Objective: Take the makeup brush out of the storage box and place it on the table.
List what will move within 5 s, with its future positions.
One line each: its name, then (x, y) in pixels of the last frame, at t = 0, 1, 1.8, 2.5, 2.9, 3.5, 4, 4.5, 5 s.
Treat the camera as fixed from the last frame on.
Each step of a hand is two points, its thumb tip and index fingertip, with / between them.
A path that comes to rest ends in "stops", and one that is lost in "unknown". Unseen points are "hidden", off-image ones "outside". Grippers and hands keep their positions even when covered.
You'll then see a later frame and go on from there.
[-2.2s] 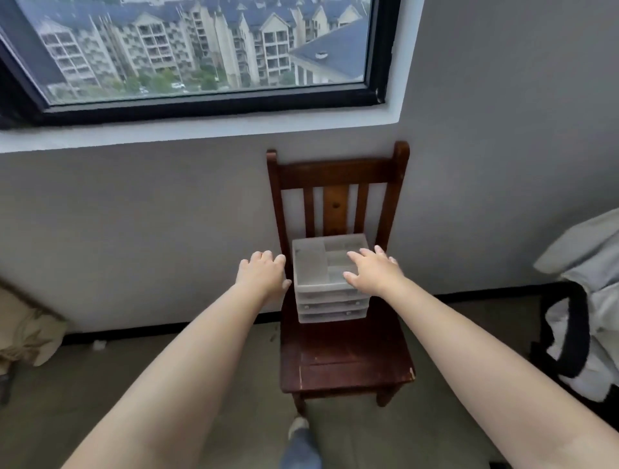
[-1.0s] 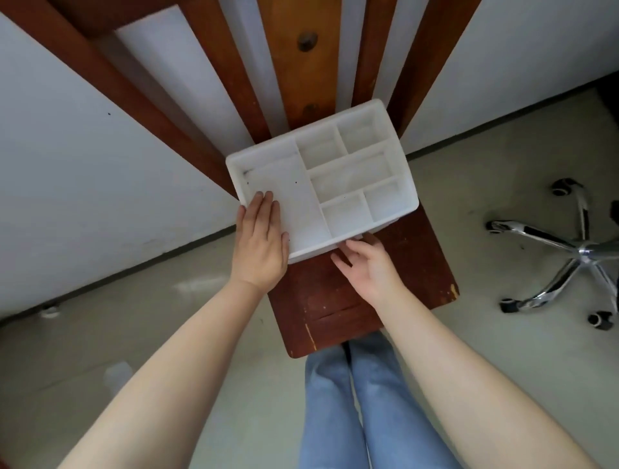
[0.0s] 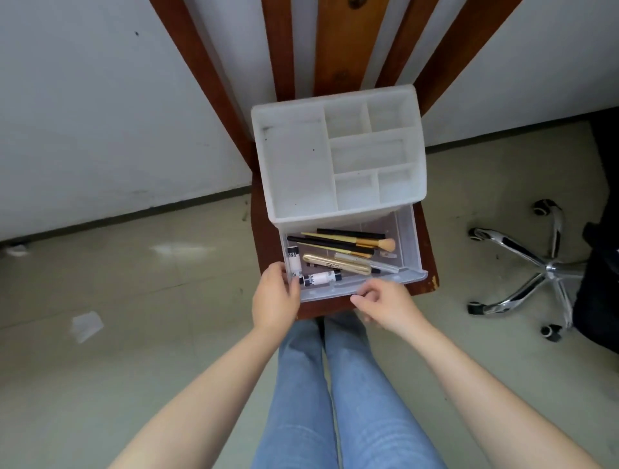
clear plastic drawer: (352, 259) (352, 259) (352, 259) (352, 259) (352, 259) (352, 259) (350, 250) (346, 224) (366, 228)
bunch of gold, yellow and black makeup brushes: (346, 251) (366, 257) (411, 279) (407, 278) (391, 310) (392, 315) (391, 316) (348, 270) (415, 277)
bunch of thin yellow brush, black pencil and small bottles: (317, 275) (317, 275) (395, 258) (357, 234) (371, 239) (410, 263) (398, 268) (290, 238) (392, 218)
left hand: (292, 276)/(286, 269) (309, 279)/(306, 254) (335, 280)/(354, 232) (314, 268)/(307, 244) (318, 257)/(316, 247) (365, 270)/(357, 267) (344, 278)/(339, 278) (267, 247)/(256, 241) (324, 208)/(307, 206)
right hand: (351, 296)/(353, 295) (383, 279)/(386, 268) (383, 305)/(383, 290) (381, 301)/(384, 292) (382, 313)/(381, 297) (394, 361)/(388, 328) (397, 355)/(388, 324) (359, 266)/(346, 250) (418, 268)/(407, 250)

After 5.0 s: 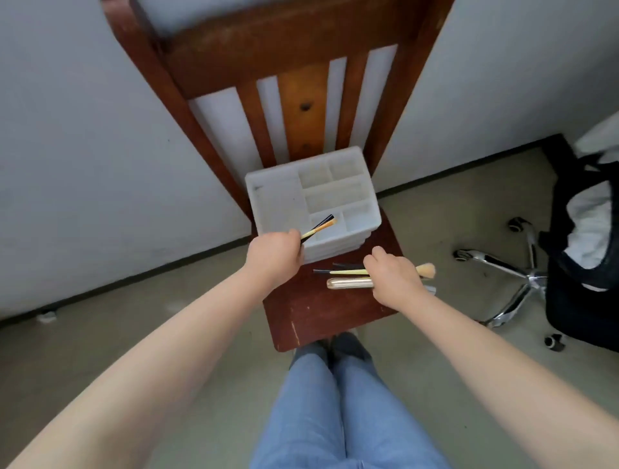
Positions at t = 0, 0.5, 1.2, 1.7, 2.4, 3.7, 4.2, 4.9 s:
bunch of gold, yellow and black makeup brushes: (366, 278) outside hidden hidden hidden hidden hidden hidden
bunch of thin yellow brush, black pencil and small bottles: (313, 230) outside hidden hidden hidden hidden hidden hidden
left hand: (301, 239)/(289, 240) outside unknown
right hand: (381, 277)/(371, 265) outside unknown

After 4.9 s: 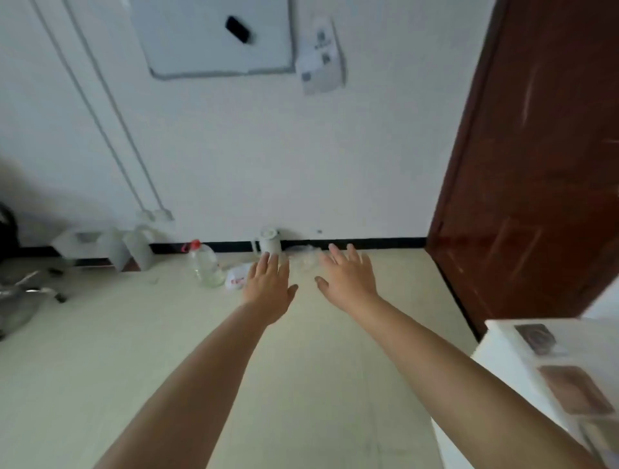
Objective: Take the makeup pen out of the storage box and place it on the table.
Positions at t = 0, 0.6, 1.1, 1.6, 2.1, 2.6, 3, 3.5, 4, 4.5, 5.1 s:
left hand: (296, 277)/(284, 248) outside outside outside outside outside outside outside outside outside outside
right hand: (317, 274)/(323, 248) outside outside outside outside outside outside outside outside outside outside

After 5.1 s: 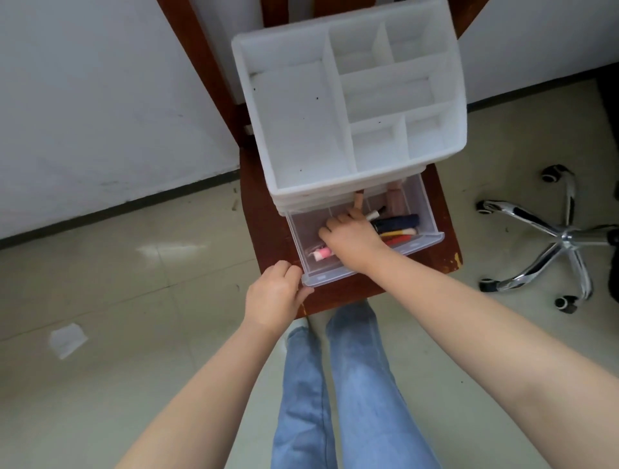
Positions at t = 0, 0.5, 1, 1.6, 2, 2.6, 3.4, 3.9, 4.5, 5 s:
bunch of pink tube and dark makeup pens: (331, 250) (379, 245) (436, 246) (435, 246) (434, 261) (436, 257) (438, 257) (430, 263) (404, 274) (373, 279)
bunch of yellow brush, red pencil and navy tube: (395, 230) (395, 230) (412, 230) (426, 222) (443, 206) (431, 229) (457, 203) (436, 234) (415, 235) (297, 249)
left hand: (310, 292)/(292, 288) (315, 276)/(303, 279) (358, 249)/(355, 239) (369, 248)/(359, 238) (386, 219)/(373, 200) (369, 239)/(354, 220) (396, 216)/(397, 181) (364, 243)/(363, 219) (354, 248)/(343, 229) (274, 267)/(261, 252)
right hand: (340, 240)/(330, 228) (378, 234)/(374, 233) (418, 257)/(417, 245) (423, 258)/(419, 250) (427, 272)/(425, 266) (423, 267)/(421, 260) (419, 267)/(420, 260) (413, 273)/(410, 264) (396, 269)/(389, 243) (381, 284)/(361, 254)

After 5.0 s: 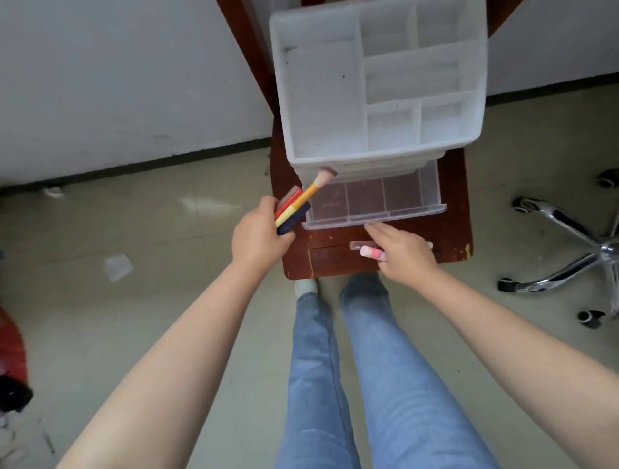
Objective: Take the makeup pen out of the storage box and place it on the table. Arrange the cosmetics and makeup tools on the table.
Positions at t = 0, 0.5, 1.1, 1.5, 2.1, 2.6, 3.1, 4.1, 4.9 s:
clear plastic drawer: (372, 201) (371, 175) (365, 225) hidden hidden hidden hidden hidden hidden
bunch of pink tube and dark makeup pens: (373, 252) (370, 205) (561, 367) outside hidden hidden outside outside outside
bunch of yellow brush, red pencil and navy tube: (294, 208) (283, 211) (555, 311) hidden hidden hidden outside outside outside
left hand: (286, 227)/(277, 213) (273, 231)/(262, 213) (467, 254)/(481, 230) outside unknown
right hand: (382, 259)/(369, 229) (384, 210)/(375, 198) (555, 356)/(553, 340) outside unknown

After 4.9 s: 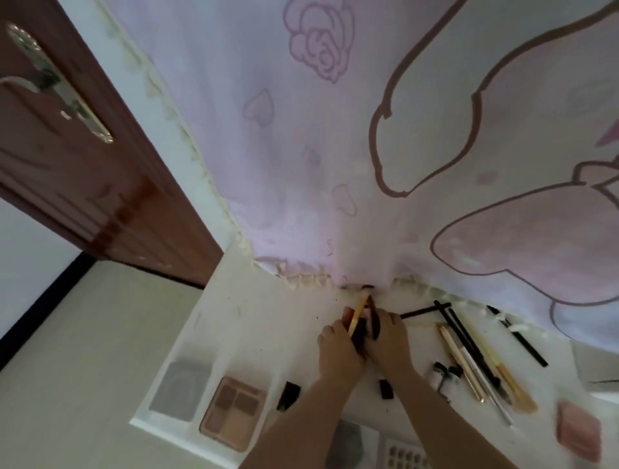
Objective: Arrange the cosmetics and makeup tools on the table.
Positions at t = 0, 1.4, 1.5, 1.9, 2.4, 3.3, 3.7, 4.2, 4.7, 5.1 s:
bunch of pink tube and dark makeup pens: (375, 324) (376, 351) stops
bunch of yellow brush, red pencil and navy tube: (358, 322) (342, 343) stops
silver square powder compact: (181, 389) (168, 395) (161, 393) (138, 399) (76, 406) (95, 416) (117, 402) (118, 404) (86, 430) (86, 430)
pink eyeshadow palette: (233, 413) (233, 413) (233, 413) (233, 413) (233, 413) (233, 413) (233, 413) (229, 412) (204, 409) (202, 403)
left hand: (357, 338)/(346, 327) (169, 399)/(186, 363) (166, 389)/(181, 368) (158, 397)/(173, 373) (132, 392)/(140, 369) (135, 423)/(168, 371) (159, 408)/(180, 369) (165, 408)/(177, 370) (178, 415)/(192, 363) (186, 376)/(208, 366)
right hand: (359, 326)/(364, 333) (187, 422)/(216, 399) (178, 419)/(204, 376) (166, 421)/(182, 394) (129, 412)/(141, 397) (183, 359)/(193, 371) (205, 336)/(219, 349) (220, 410)/(235, 368) (200, 434)/(222, 371) (207, 414)/(209, 374)

